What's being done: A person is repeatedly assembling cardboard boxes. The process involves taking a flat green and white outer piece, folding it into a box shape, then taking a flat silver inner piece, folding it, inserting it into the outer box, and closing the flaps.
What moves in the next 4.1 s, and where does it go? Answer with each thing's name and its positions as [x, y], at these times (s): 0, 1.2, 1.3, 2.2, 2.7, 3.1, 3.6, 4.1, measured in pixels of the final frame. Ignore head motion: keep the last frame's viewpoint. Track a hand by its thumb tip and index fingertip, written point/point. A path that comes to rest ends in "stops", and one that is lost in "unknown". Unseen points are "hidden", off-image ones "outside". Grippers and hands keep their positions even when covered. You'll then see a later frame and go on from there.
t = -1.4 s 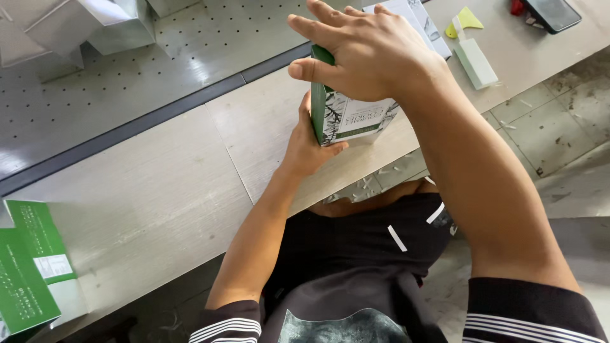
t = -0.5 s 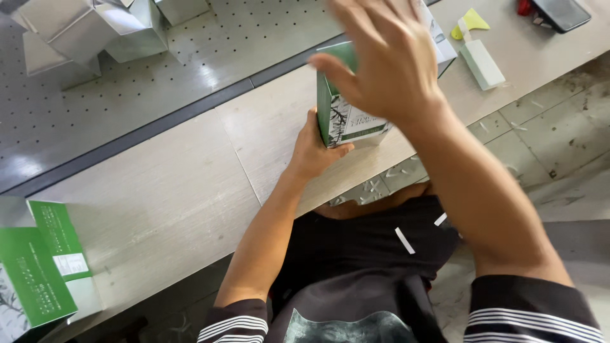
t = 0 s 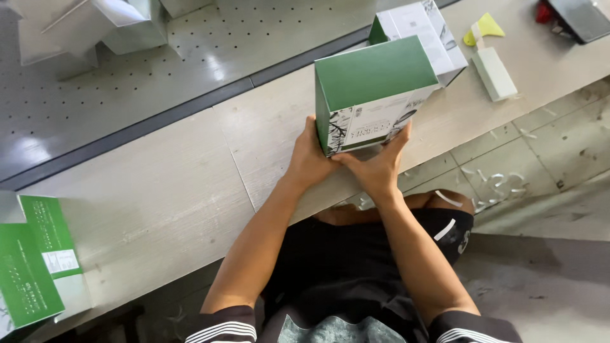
green and white cookie box: [374, 93] [379, 91] [380, 89] [372, 85] [385, 51] outside [173, 138] [202, 159]
left hand: [347, 162]/[326, 130] [344, 160]/[330, 120] [344, 161]/[330, 121] [350, 153]/[332, 119] [350, 155]/[336, 89] [197, 30]/outside [193, 187]/[183, 156] [185, 224]/[182, 188]
right hand: [333, 162]/[413, 119] [389, 155]/[374, 117] [389, 154]/[374, 120] [386, 126]/[391, 100] [422, 84]/[426, 71] unknown

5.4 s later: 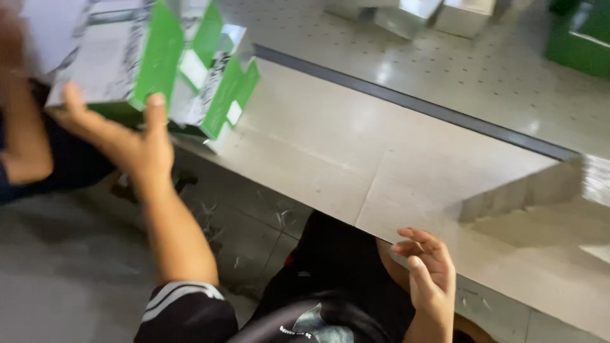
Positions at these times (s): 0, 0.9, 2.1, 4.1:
taped brown cardboard block: [543, 202] [543, 202] [552, 224] hidden
silver inner sleeve: hidden hidden [448, 55] [508, 89]
left hand: [157, 101]/[67, 92] [463, 221]/[477, 161] [450, 110]/[449, 91] [437, 25]/outside
right hand: [414, 262]/[413, 238] [505, 239]/[583, 239] [570, 259]/[577, 262] unknown

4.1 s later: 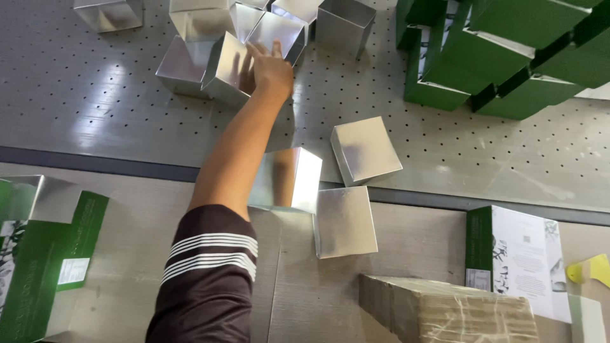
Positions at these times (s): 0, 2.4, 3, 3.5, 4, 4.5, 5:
green and white cookie box: [518, 259] [518, 259] [518, 259] outside outside outside outside
taped brown cardboard block: hidden [450, 306] outside stops
silver inner sleeve: hidden [196, 136] outside outside outside outside outside
silver inner sleeve: [232, 69] [233, 217] stops
left hand: [291, 98]/[294, 68] [183, 146]/[196, 105] outside outside outside outside unknown

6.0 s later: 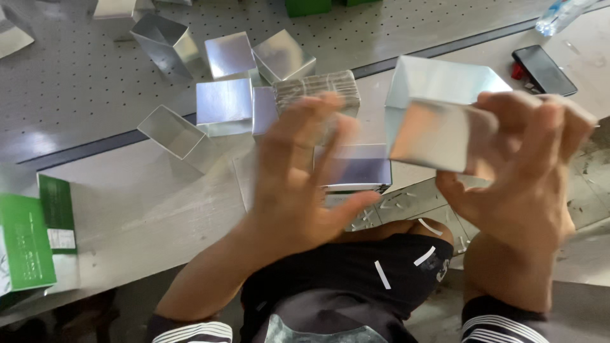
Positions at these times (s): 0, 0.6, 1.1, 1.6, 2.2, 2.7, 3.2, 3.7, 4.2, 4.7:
green and white cookie box: [356, 171] [356, 171] [353, 169] [350, 173] [311, 187] [315, 184] [335, 188] [354, 192] [354, 189] [358, 180]
silver inner sleeve: [448, 114] [406, 130] [377, 153] [368, 175] [373, 190] [381, 184] [375, 178] [365, 153] [362, 153] [321, 145]
left hand: [385, 191]/[338, 120] [350, 199]/[316, 113] [340, 183]/[311, 169] [339, 194]/[319, 178] [336, 190]/[309, 194] [328, 180]/[310, 195] [344, 212]/[320, 194] [340, 186]/[307, 142] [340, 187]/[318, 143] [335, 198]/[319, 169]
right hand: [445, 157]/[525, 107] [400, 189]/[423, 139] [389, 183]/[401, 130] [384, 189]/[397, 136] [385, 207]/[405, 157] [378, 214]/[400, 165] [380, 208]/[401, 156] [370, 193]/[398, 143] [367, 200]/[389, 152] [378, 244]/[380, 227]

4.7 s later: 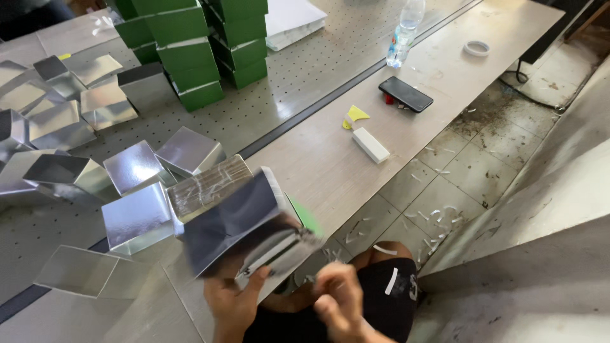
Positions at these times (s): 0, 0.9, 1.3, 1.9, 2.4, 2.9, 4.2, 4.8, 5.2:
green and white cookie box: [286, 246] [442, 181] [382, 132] [242, 132] [255, 206] [280, 203] [265, 224] [248, 226] [252, 228]
taped brown cardboard block: [210, 189] [221, 205] [252, 221] [278, 235] stops
silver inner sleeve: [238, 229] [360, 184] [303, 169] [244, 235] hidden hidden hidden hidden hidden
left hand: [270, 274]/[245, 251] [244, 226]/[187, 202] [246, 257]/[207, 222] [211, 272]/[122, 208] [253, 277]/[198, 228] [266, 261]/[214, 218] [271, 256]/[215, 220] stops
right hand: [321, 305]/[320, 284] [420, 220]/[399, 187] [387, 177]/[395, 140] [264, 201]/[254, 156] [281, 256]/[279, 227] [289, 250]/[287, 236] unknown

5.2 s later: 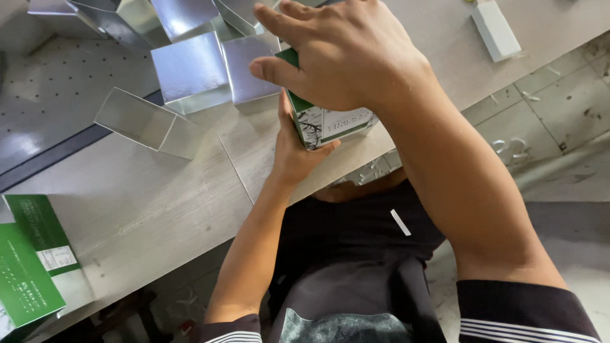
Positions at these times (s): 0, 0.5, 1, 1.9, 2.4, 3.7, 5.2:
green and white cookie box: [329, 112] [322, 110] [353, 77] [340, 86] [362, 70] [345, 38] [138, 101]
silver inner sleeve: hidden hidden hidden hidden hidden [361, 114] [273, 139]
left hand: [339, 147]/[281, 90] [338, 147]/[293, 95] [333, 154]/[298, 112] [319, 155]/[309, 110] [326, 157]/[306, 111] [335, 113]/[307, 70] [122, 180]/[153, 128]
right hand: [258, 70]/[262, 9] [280, 68]/[337, 52] [332, 155]/[390, 108] unknown

